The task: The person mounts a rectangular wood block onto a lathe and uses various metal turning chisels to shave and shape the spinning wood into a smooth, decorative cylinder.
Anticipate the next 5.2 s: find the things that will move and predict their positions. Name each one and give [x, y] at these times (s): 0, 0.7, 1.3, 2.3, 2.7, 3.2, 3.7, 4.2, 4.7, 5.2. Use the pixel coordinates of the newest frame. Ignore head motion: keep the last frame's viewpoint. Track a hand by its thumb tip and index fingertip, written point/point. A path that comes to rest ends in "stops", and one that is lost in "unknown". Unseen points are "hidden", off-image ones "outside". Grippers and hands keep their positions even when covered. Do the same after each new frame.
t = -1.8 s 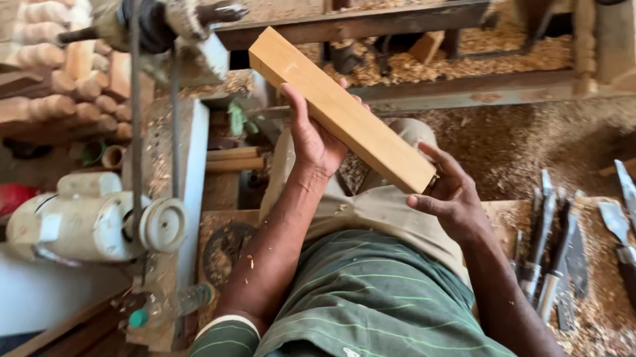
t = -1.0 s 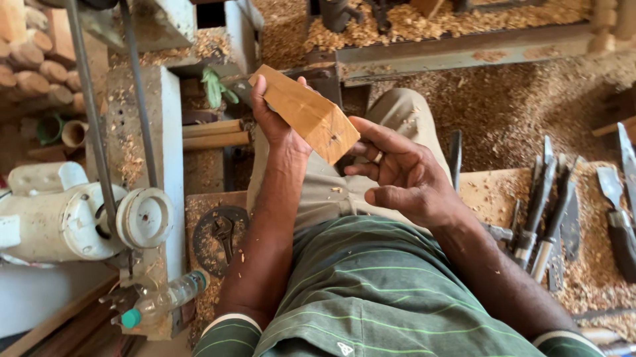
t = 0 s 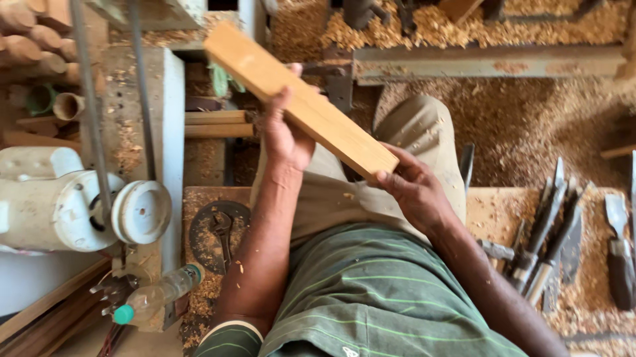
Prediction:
rectangular wood block: [301, 103] [350, 105] outside outside hidden hidden hidden hidden hidden hidden
left hand: [286, 97]/[290, 73] [367, 154]/[395, 80] outside outside outside outside outside outside outside outside
right hand: [380, 173]/[374, 146] [366, 196]/[379, 156] outside outside unknown

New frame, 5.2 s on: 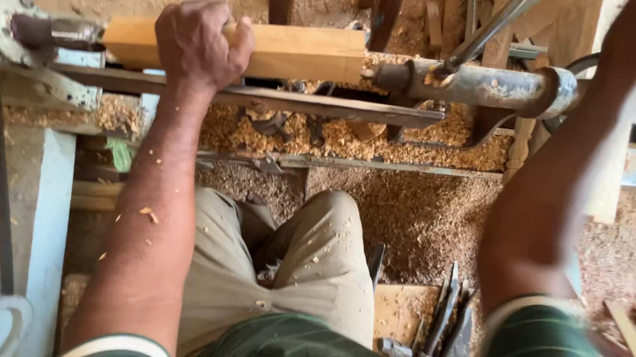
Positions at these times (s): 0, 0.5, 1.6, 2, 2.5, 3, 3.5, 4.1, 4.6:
rectangular wood turning blank: [235, 50] [243, 51] [262, 108] [174, 118] [208, 136] [218, 138] [213, 92] [179, 150] [246, 135]
tailstock handwheel: [581, 89] [595, 93] [580, 107] stops
left hand: [239, 18]/[222, 39] [243, 16]/[232, 29] [180, 81]/[211, 77] [67, 97]/[201, 95] [126, 89]/[194, 97] [132, 89]/[203, 93] [146, 96]/[184, 75] [154, 138]/[188, 110] [236, 155]/[258, 110]
right hand: outside/[611, 6] outside [289, 233]/[329, 195] [245, 303]/[320, 212] [248, 340]/[315, 228] [248, 345]/[304, 225] [271, 269]/[335, 153] [322, 246]/[263, 184] [297, 239]/[324, 188]

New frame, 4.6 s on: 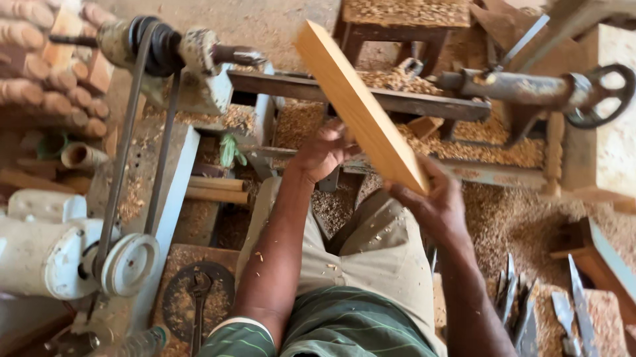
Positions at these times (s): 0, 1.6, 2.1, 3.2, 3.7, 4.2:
rectangular wood turning blank: [363, 109] [360, 62] [342, 76] [333, 79] stops
left hand: [347, 130]/[355, 109] [279, 70]/[274, 77] [391, 62]/[386, 64] [351, 60]/[338, 76] [354, 60]/[341, 77] [361, 58]/[347, 77]
right hand: [392, 185]/[407, 157] [435, 88]/[449, 63] [408, 98]/[418, 68] [612, 106]/[631, 105] [517, 147]/[530, 139] unknown

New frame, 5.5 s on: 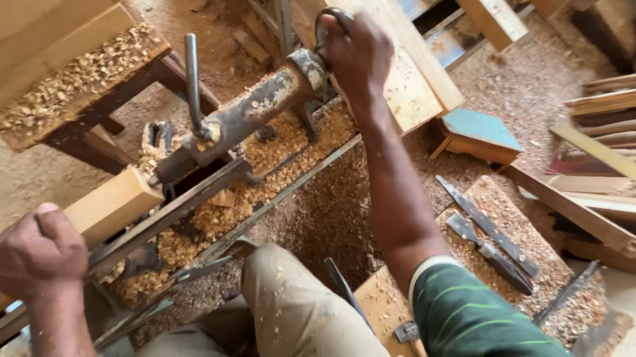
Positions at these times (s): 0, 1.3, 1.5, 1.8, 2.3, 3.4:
rectangular wood turning blank: [79, 226] [84, 221] [88, 225] [100, 222] [94, 233] [87, 233]
pale rectangular wood block: [492, 20] [492, 20] [492, 20] [492, 20] [492, 20] [427, 13]
large thick timber block: [393, 69] [364, 40] [361, 36] [443, 20] outside outside
left hand: [44, 218]/[60, 225] [52, 199]/[53, 221] [60, 204]/[60, 227] [62, 207]/[73, 216] [52, 216]/[61, 222] [46, 212]/[56, 237]
right hand: [332, 17]/[344, 30] [346, 47]/[383, 0] [355, 54]/[389, 10] outside outside [472, 53]/[469, 53]

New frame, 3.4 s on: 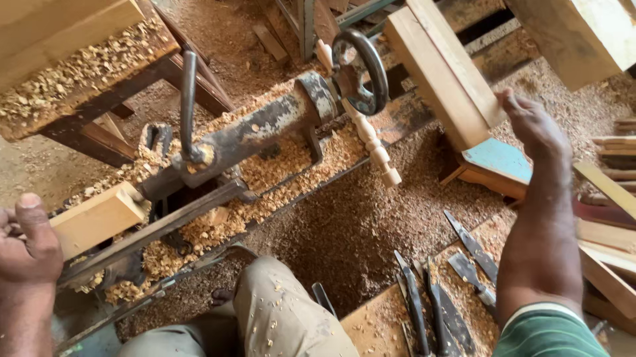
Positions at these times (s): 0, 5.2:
rectangular wood turning blank: [75, 230] [7, 254]
pale rectangular wood block: [457, 61] [376, 159]
metal tailstock locking lever: [188, 104] [213, 104]
left hand: [33, 207]/[43, 231] [232, 73]/[229, 65]
right hand: [503, 88]/[500, 85] [378, 39]/[390, 49]

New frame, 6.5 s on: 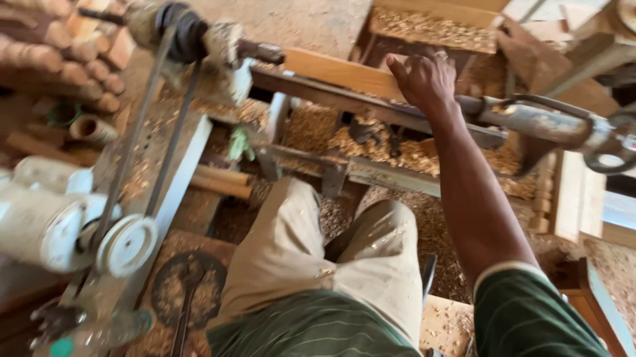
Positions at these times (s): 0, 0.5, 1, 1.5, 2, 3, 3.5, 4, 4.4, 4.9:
long metal turning chisel: [428, 276] [428, 276] [428, 276] [428, 276] [422, 310] [394, 230] [384, 211] [400, 216] [385, 212] [364, 205]
left hand: [169, 261]/[119, 264] [139, 291]/[101, 295] [143, 308]/[104, 315] [214, 163]/[157, 133] [299, 201]/[295, 183] [417, 138]/[429, 157] [416, 117]/[422, 141] [439, 119]/[440, 145] [415, 113]/[420, 140] [400, 109]/[403, 135]
right hand: [401, 62]/[413, 69] [397, 64]/[410, 76] [376, 197]/[379, 207] [445, 293]/[454, 296] [418, 348]/[418, 346] [398, 257]/[398, 228] [384, 229]/[388, 209] [402, 233]/[403, 214] [387, 228]/[389, 209] [371, 220]/[347, 239]

